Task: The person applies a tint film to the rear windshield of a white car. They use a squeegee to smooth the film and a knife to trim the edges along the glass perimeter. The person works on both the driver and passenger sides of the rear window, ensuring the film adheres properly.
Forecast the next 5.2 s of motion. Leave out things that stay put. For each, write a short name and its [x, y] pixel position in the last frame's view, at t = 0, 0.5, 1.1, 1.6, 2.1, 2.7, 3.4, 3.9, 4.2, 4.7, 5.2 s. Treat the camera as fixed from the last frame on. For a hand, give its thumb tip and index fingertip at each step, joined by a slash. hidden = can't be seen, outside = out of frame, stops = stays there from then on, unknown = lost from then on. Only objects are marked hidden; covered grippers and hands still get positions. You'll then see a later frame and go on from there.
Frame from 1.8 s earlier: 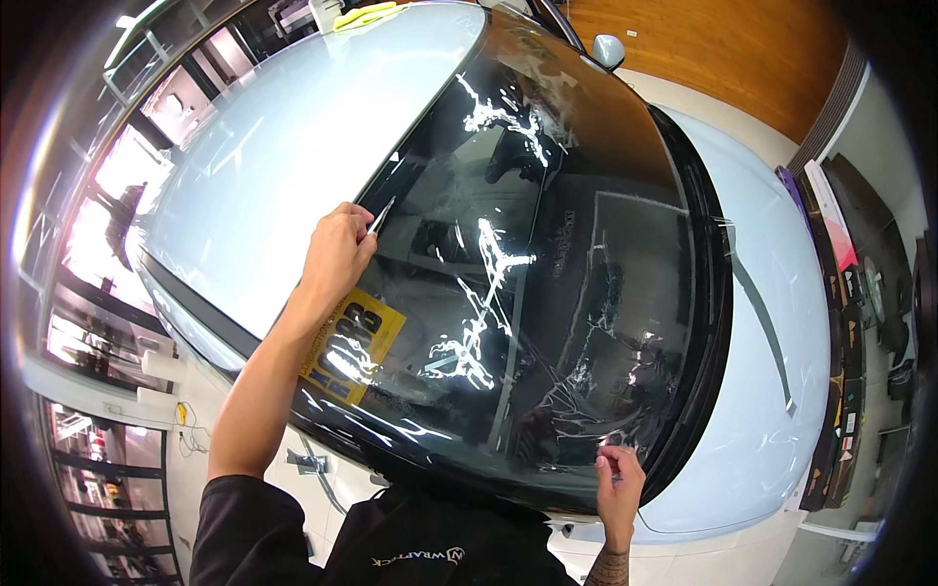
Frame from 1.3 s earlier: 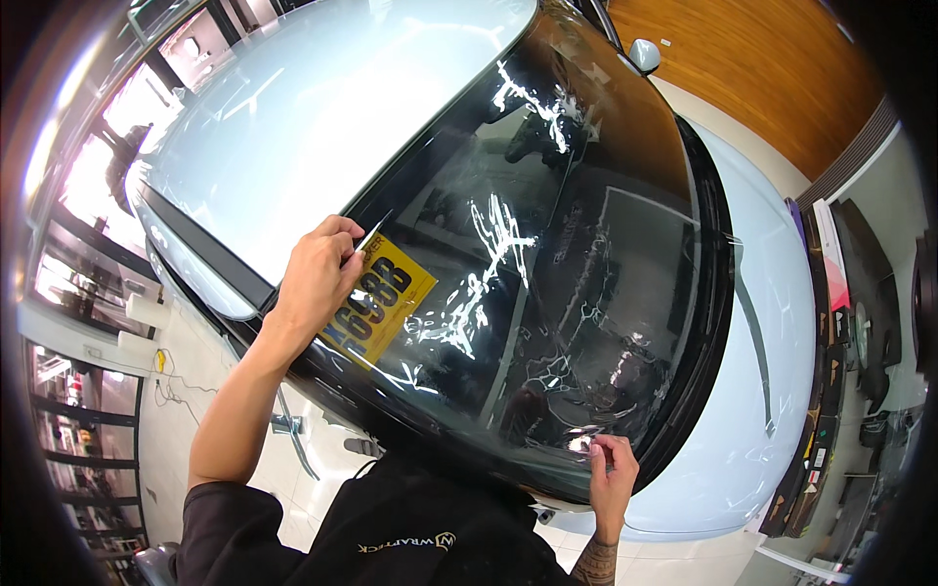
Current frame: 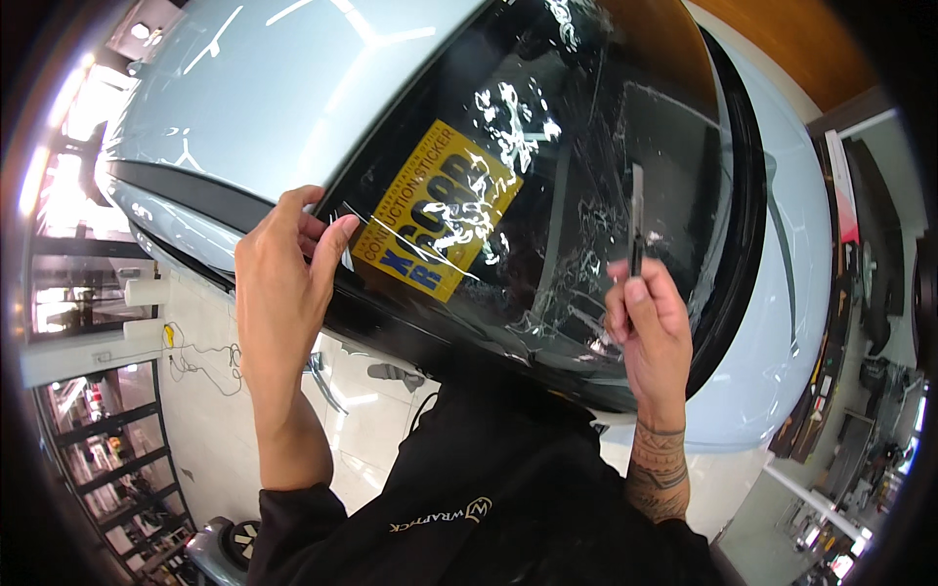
silver snap-off utility knife: [636, 242] [507, 208] [470, 193] [447, 192] [432, 207] [393, 280] [368, 392] [639, 308] [548, 279] [483, 263] [439, 266]
large dark tint film sheet: [542, 183] [554, 165] [549, 140] [552, 136] [549, 150] [534, 174] [524, 179] [543, 190] [559, 191] [535, 200] [539, 275]
left hand: [347, 216]/[322, 203] [339, 225]/[320, 249] [338, 229]/[318, 250] [335, 229]/[317, 251] [335, 230]/[317, 253] [330, 228]/[314, 253] [317, 221]/[310, 243] [327, 247]/[304, 236] [368, 269]/[348, 272] [381, 293]/[367, 294] [378, 285]/[365, 290]
right hand: [634, 279]/[611, 273] [507, 195]/[491, 211] [460, 169]/[453, 193] [437, 165]/[433, 195] [419, 183]/[419, 213] [376, 276]/[377, 289] [355, 398]/[354, 398] [633, 348]/[611, 329] [566, 323]/[559, 301] [510, 288]/[506, 273] [490, 235]/[468, 238]

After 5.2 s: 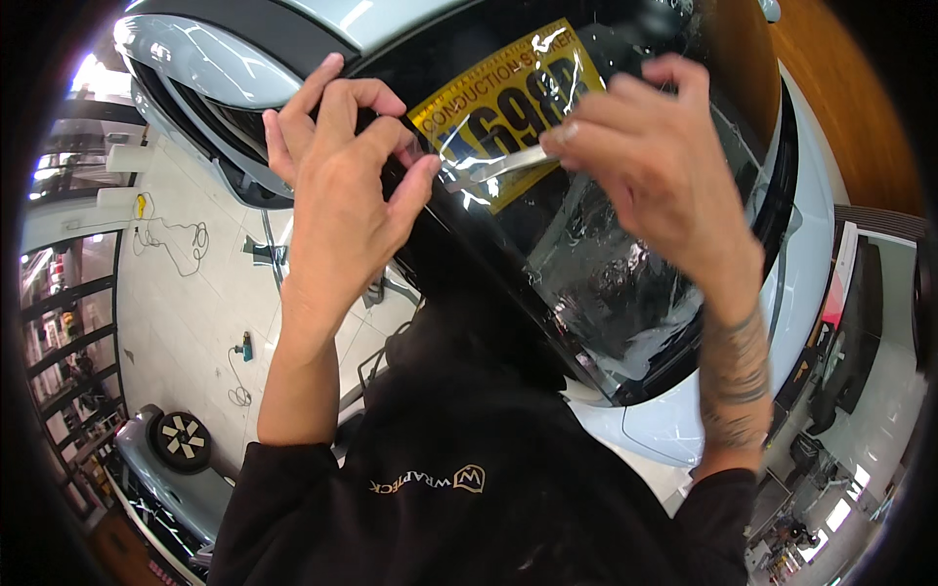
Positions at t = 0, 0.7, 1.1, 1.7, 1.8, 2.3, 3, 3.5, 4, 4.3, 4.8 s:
silver snap-off utility knife: [513, 163] [459, 137] [447, 144] [447, 121] [450, 107] [665, 235] [746, 313] [677, 317] [658, 335] [648, 367] [668, 404]
large dark tint film sheet: [601, 220] [614, 235] [618, 238] [615, 222] [616, 214] [622, 180] [617, 173] stops
thin tint film strip: hidden hidden hidden hidden hidden [412, 167] [516, 250] [547, 294] [532, 325] [447, 356] [405, 409]
left hand: [420, 164]/[403, 163] [414, 161]/[401, 160] [412, 160]/[397, 163] [412, 158]/[398, 162] [415, 157]/[398, 162] [397, 171]/[389, 177] [454, 239]/[448, 193] [520, 258]/[510, 286] [496, 329]/[486, 344] [452, 369]/[430, 387] [175, 567]/[168, 525]
right hand: [586, 152]/[565, 144] [478, 107]/[472, 101] [456, 113]/[454, 105] [452, 79]/[459, 69] [458, 70]/[468, 57] outside [730, 329]/[704, 329] [665, 338]/[644, 336] [643, 353]/[627, 355] [630, 374]/[619, 376] [651, 402]/[645, 397]

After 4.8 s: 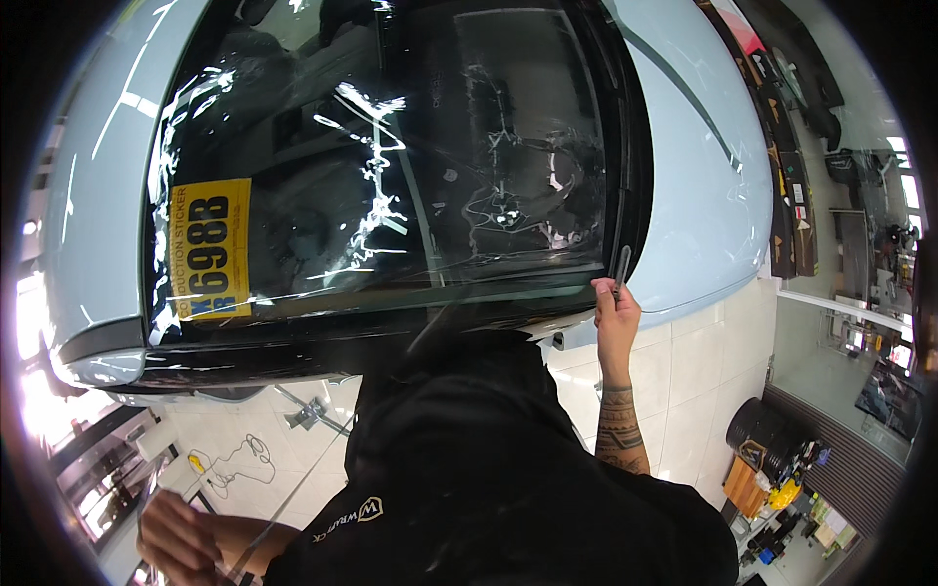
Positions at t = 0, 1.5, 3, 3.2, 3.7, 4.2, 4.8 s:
silver snap-off utility knife: [621, 270] [641, 254] [650, 257] [656, 257] [655, 258] [654, 250] [457, 293]
thin tint film strip: [315, 466] hidden hidden hidden [116, 116] [142, 220] [125, 367]
thin tint film strip: hidden [186, 91] [189, 67] [191, 60] hidden [148, 35] [118, 86]
left hand: outside/[206, 584] [199, 128]/[171, 127] [188, 128]/[185, 124] [170, 99]/[164, 110] unknown
right hand: [601, 283]/[594, 283] [627, 265]/[618, 270] [636, 267]/[627, 273] [641, 267]/[633, 272] [639, 271]/[632, 277] [640, 261]/[633, 267] [543, 157]/[529, 163]

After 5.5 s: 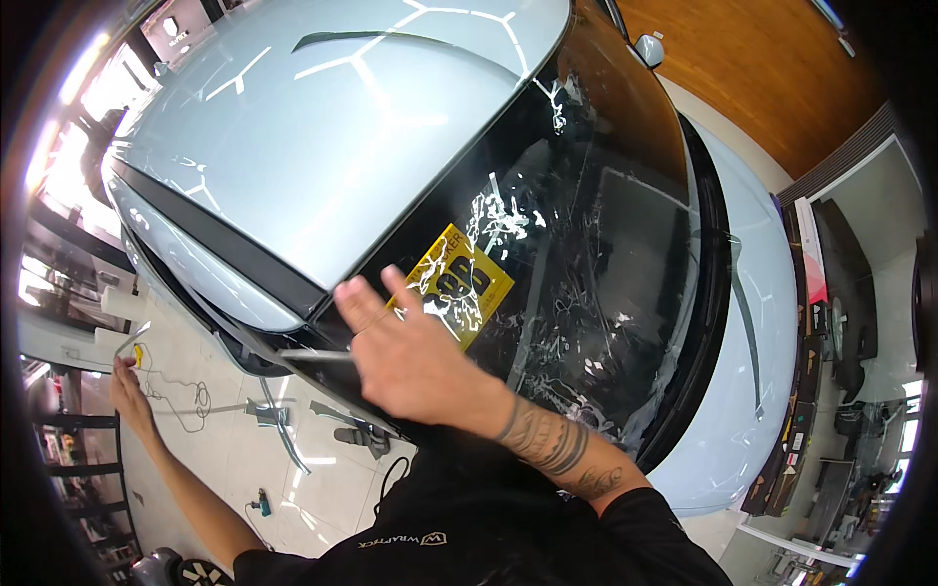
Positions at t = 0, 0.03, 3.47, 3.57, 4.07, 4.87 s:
silver snap-off utility knife: [322, 356] [316, 363] hidden hidden hidden [290, 570]
car passenger door: hidden hidden hidden [479, 543] [439, 561] [439, 561]
left hand: [119, 356]/[132, 358] [125, 349]/[139, 352] [264, 426]/[266, 425] [258, 434]/[259, 435] [300, 377]/[305, 375] [289, 571]/[289, 567]
right hand: [377, 359]/[384, 340] [362, 379]/[367, 358] unknown

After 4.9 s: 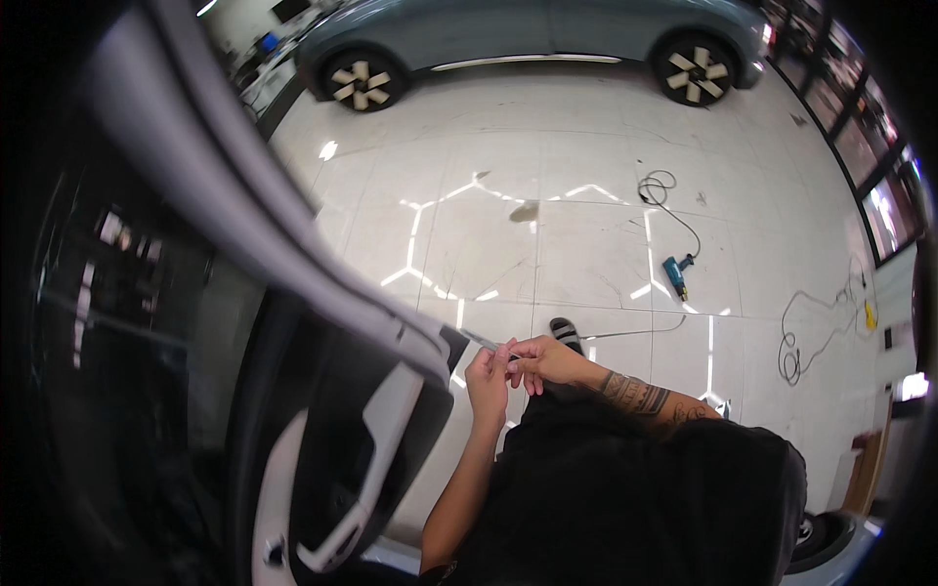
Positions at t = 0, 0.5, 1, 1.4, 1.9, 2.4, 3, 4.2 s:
silver snap-off utility knife: [495, 349] [447, 172] [321, 141] [270, 181] [197, 228] [155, 304] [140, 379] [148, 533]
left hand: [498, 346]/[506, 346] [435, 179]/[438, 177] [326, 146]/[330, 145] [272, 179]/[277, 182] [199, 226]/[203, 224] [157, 302]/[160, 301] [143, 379]/[143, 379] [146, 532]/[148, 534]
right hand: [511, 363]/[503, 364] [464, 174]/[464, 172] [416, 131]/[417, 135] [294, 162]/[296, 166] [188, 221]/[190, 227] [144, 301]/[145, 306] [140, 379]/[142, 385] [145, 514]/[148, 516]

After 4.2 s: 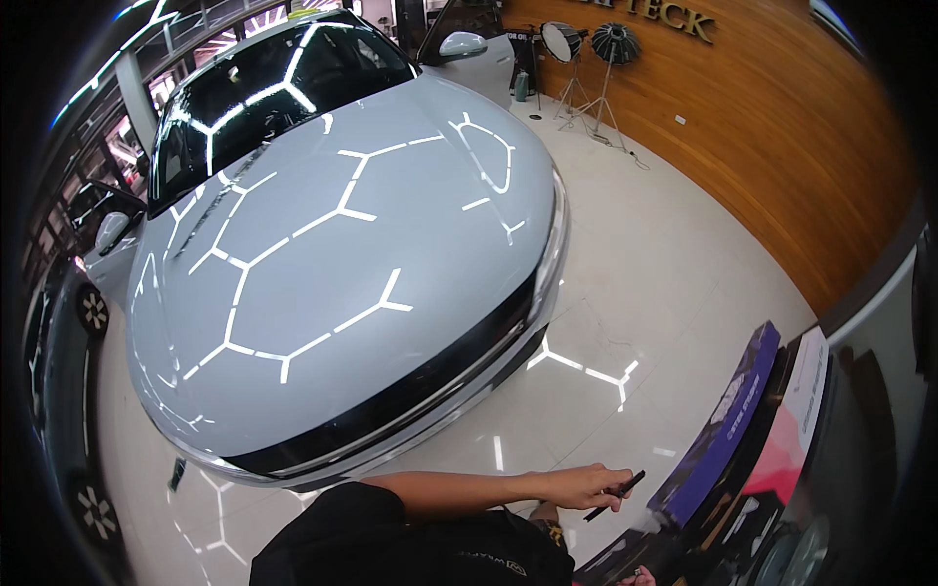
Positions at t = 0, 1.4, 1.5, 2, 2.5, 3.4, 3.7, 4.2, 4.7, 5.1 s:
silver snap-off utility knife: [616, 495] [570, 90] [563, 83] [497, 68] [402, 46] [326, 77] [284, 99] [265, 111] stops
left hand: [620, 501]/[620, 494] [566, 86]/[569, 88] [555, 82]/[558, 82] [500, 64]/[498, 67] [499, 99]/[495, 104] [548, 159]/[548, 163] [546, 156]/[547, 161] [547, 156]/[549, 164] stops
right hand: [644, 575]/[640, 565] [588, 88]/[580, 92] [578, 80]/[565, 85] [505, 71]/[500, 72] [411, 46]/[407, 50] [335, 75]/[337, 76] [289, 97]/[292, 98] [273, 106]/[272, 108] stops

